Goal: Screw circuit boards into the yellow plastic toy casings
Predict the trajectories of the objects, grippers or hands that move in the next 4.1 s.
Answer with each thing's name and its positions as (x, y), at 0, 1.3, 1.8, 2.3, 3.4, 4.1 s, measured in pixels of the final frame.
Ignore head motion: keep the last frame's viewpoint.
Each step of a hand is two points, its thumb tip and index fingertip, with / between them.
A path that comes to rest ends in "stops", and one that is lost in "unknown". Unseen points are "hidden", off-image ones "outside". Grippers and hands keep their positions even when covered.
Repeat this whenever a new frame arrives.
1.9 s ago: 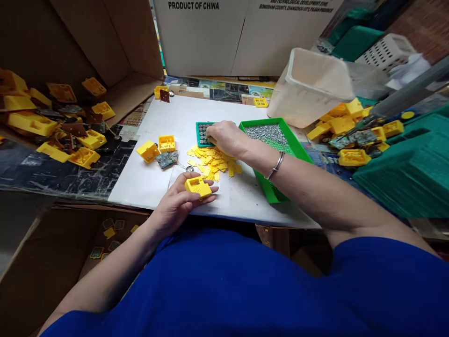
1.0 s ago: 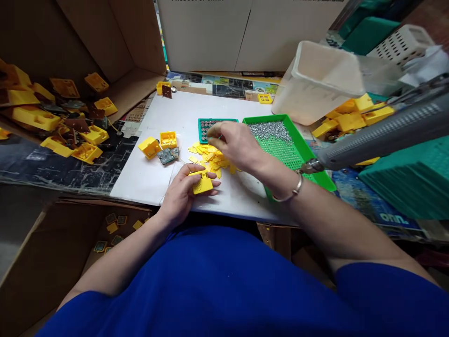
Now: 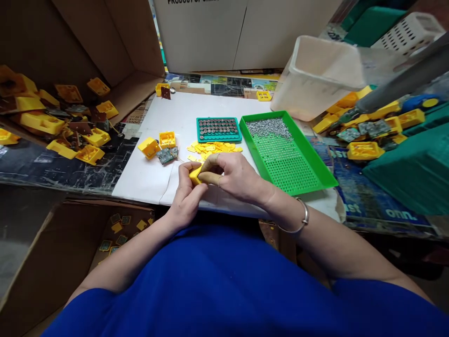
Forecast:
yellow plastic toy casing: (196, 175) (216, 198) (213, 183) (214, 183) (240, 187) (245, 182)
grey electric screwdriver: (407, 82) (407, 82) (407, 82) (407, 82) outside (394, 74)
flat yellow battery cover: hidden hidden (230, 174) (223, 179) (239, 182) (244, 177)
left hand: (206, 183)/(199, 166) (224, 187)/(224, 187) (221, 175)/(220, 172) (220, 181)/(219, 173) (258, 182)/(248, 181) (265, 177)/(254, 179)
right hand: (201, 176)/(201, 176) (228, 185)/(220, 190) (230, 177)/(225, 178) (228, 180)/(222, 181) outside/(447, 74) (301, 108)/(297, 121)

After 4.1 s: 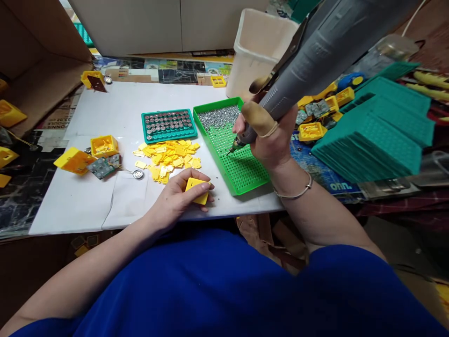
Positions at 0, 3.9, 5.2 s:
yellow plastic toy casing: (91, 80) (53, 147) (164, 205)
grey electric screwdriver: (316, 58) hidden (343, 98)
small circuit board: (98, 83) (95, 139) (175, 191)
left hand: (215, 184)/(208, 185) outside/(62, 137) (159, 215)/(162, 202)
right hand: (238, 102)/(239, 116) (177, 167)/(164, 138) (191, 198)/(193, 196)

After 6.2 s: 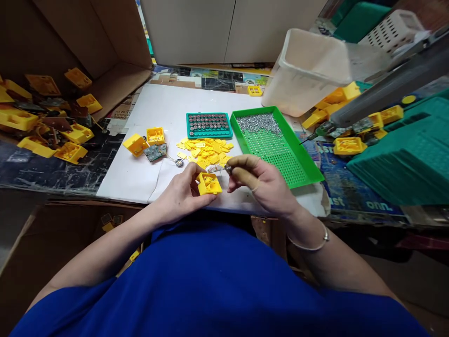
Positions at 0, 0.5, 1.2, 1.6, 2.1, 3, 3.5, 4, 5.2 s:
yellow plastic toy casing: (209, 183) (212, 183) (208, 177) (209, 192) (209, 174) (211, 180) (211, 177) (220, 175) (239, 180)
grey electric screwdriver: (389, 90) (389, 90) (389, 90) (389, 90) (389, 90) (389, 90) (389, 90) (414, 89) (406, 57)
small circuit board: (214, 169) (212, 166) (217, 160) hidden hidden (211, 180) (210, 178) (220, 175) (239, 180)
left hand: (217, 196)/(204, 181) (223, 194)/(209, 178) (221, 184)/(210, 168) (213, 197)/(222, 179) (220, 182)/(214, 167) (212, 178)/(220, 170) (212, 177)/(217, 168) (220, 175)/(224, 166) (242, 177)/(242, 171)
right hand: (229, 171)/(226, 167) (225, 182)/(221, 176) (227, 181)/(214, 182) (224, 188)/(210, 175) (223, 189)/(219, 178) (217, 181)/(206, 172) (214, 182)/(202, 169) (382, 103)/(421, 76) (303, 101)/(300, 112)

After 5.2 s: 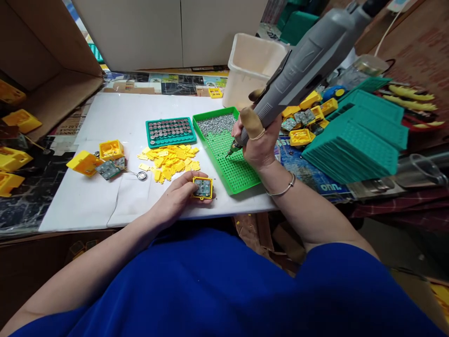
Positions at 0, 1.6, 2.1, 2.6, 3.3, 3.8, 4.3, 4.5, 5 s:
yellow plastic toy casing: (203, 188) (203, 188) (204, 188) (160, 196) (157, 196) (158, 190) (158, 195) (156, 198) (148, 190)
grey electric screwdriver: (305, 67) hidden (274, 88) (288, 79) stops
left hand: (204, 185)/(206, 178) (205, 185)/(207, 178) (205, 184)/(206, 178) (163, 194)/(167, 188) (157, 206)/(156, 185) (168, 204)/(160, 180) (155, 187)/(158, 182) (157, 193)/(157, 184) (160, 200)/(150, 180)

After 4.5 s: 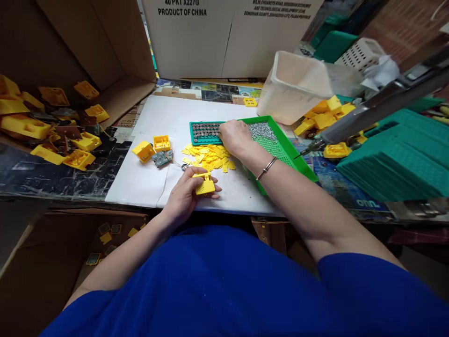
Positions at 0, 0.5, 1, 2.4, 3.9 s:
yellow plastic toy casing: (204, 184) (198, 176) (192, 191) (221, 186) (241, 185)
grey electric screwdriver: (389, 101) (389, 101) (389, 101) (389, 101) (367, 83)
flat yellow battery cover: hidden hidden (199, 175) (221, 184) (240, 180)
left hand: (207, 179)/(204, 173) (209, 185)/(199, 168) (194, 187)/(197, 181) (224, 193)/(229, 181) (258, 182)/(248, 183)
right hand: (215, 135)/(219, 139) (201, 179)/(200, 181) (190, 174)/(198, 176) (221, 185)/(221, 174) (305, 105)/(287, 116)

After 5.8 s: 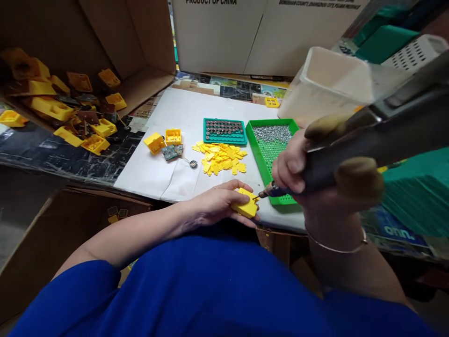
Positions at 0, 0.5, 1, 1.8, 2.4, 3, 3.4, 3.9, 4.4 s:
yellow plastic toy casing: (246, 203) (194, 209) hidden hidden hidden hidden hidden hidden hidden
yellow plastic toy casing: (154, 141) (154, 141) (154, 141) (167, 160) (170, 175) (167, 190) (170, 194) (175, 196) (179, 198)
grey electric screwdriver: (375, 140) (369, 121) (364, 107) stops
small circuit board: (170, 153) (170, 153) (170, 153) (181, 161) (180, 166) (180, 173) (198, 189) (199, 187) (206, 191)
round wired buzzer: (193, 164) (193, 164) (193, 164) (204, 178) (205, 183) hidden hidden hidden (203, 182)
flat yellow battery cover: (247, 198) (195, 203) hidden hidden hidden hidden hidden hidden hidden
left hand: (251, 202)/(250, 193) (201, 204)/(204, 201) (144, 148)/(140, 141) (173, 169)/(169, 148) (181, 188)/(173, 164) (175, 209)/(176, 176) (171, 215)/(179, 181) (174, 208)/(182, 181) (173, 208)/(186, 186)

